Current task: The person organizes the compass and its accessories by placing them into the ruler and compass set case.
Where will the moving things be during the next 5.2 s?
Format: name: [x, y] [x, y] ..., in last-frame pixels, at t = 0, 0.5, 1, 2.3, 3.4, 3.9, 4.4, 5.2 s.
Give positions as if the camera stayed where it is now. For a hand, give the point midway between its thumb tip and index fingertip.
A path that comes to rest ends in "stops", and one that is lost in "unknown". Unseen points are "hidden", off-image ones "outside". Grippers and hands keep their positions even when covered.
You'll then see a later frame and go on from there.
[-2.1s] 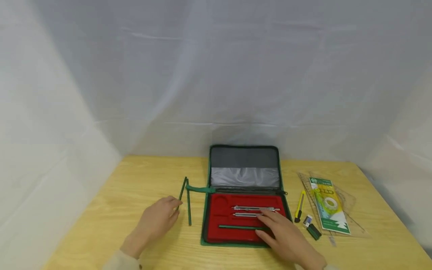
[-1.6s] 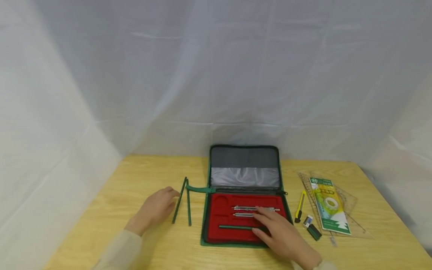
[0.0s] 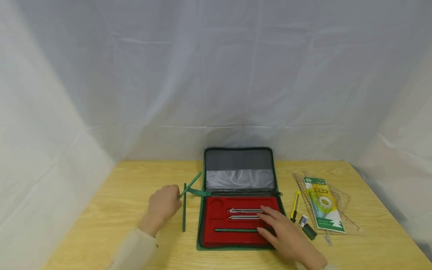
green pencil: [185, 191] [215, 203] [243, 231] stops
left hand: [174, 199] [198, 207] [223, 228] [221, 247] [218, 251] [222, 253] [196, 228] [179, 213]
right hand: [250, 219] [257, 218] [261, 223] [256, 245] [254, 243] unknown

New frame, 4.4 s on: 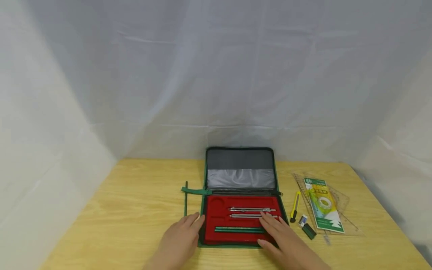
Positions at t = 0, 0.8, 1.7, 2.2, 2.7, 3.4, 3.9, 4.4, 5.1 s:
green pencil: [186, 203] [188, 203] [185, 199] [192, 187] [227, 204] [246, 231] stops
left hand: [197, 226] [181, 211] [174, 207] [179, 199] [205, 212] [221, 232] [226, 230] [224, 232] [228, 250]
right hand: [251, 226] [239, 218] [244, 220] [247, 221] [256, 213] [256, 236] [256, 244] [256, 245] [255, 248]

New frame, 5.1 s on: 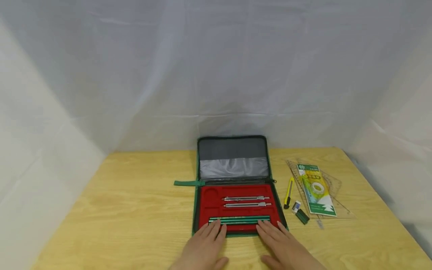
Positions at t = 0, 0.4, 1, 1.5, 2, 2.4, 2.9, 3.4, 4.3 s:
green pencil: [240, 224] [240, 226] [241, 227] [244, 229] [248, 230] stops
left hand: [222, 241] [219, 238] [217, 238] [219, 239] [219, 237] [216, 232] [218, 219] [221, 208] [252, 200]

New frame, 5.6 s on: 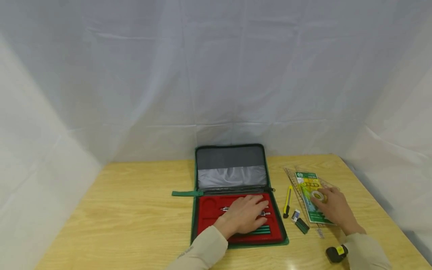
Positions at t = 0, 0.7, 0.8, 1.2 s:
small roll of clear tape: [318, 197] [311, 194] [308, 194] [289, 191]
left hand: [260, 208] [249, 204] [246, 203] [229, 200]
right hand: [305, 192] [299, 191] [296, 190] [278, 186]

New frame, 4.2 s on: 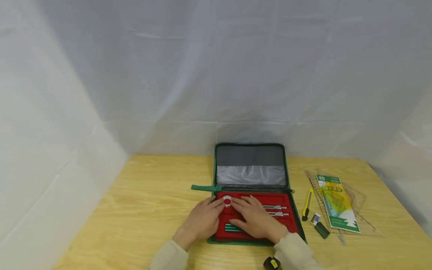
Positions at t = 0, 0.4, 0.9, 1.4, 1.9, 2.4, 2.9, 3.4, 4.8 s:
white eraser with blue sleeve: [316, 219] [316, 219] [316, 219] [316, 219] [316, 219] [316, 219] [316, 219] [316, 218] [303, 211]
left hand: [216, 207] [215, 206] [217, 207] [220, 203] [239, 205] [249, 209] [253, 212] unknown
right hand: [224, 209] [223, 208] [224, 209] [234, 207] [264, 205] [296, 207] [304, 213] [303, 213] [292, 206]

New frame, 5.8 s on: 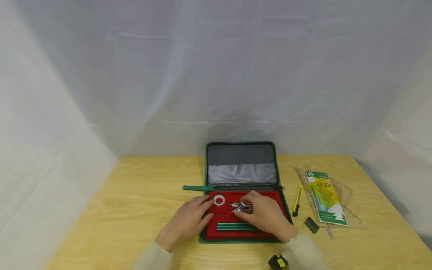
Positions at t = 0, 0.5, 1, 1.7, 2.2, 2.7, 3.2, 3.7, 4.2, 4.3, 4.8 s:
white eraser with blue sleeve: [240, 208] [224, 214] stops
left hand: [208, 205] [205, 206] [206, 208] [206, 208] [209, 217] [211, 225] [212, 223] [212, 226] [216, 221] [218, 221] [228, 220]
right hand: [232, 206] [217, 213] [215, 215] [219, 215] [218, 218] [217, 222] [218, 223] [218, 222] [225, 219] [231, 217] [255, 210]

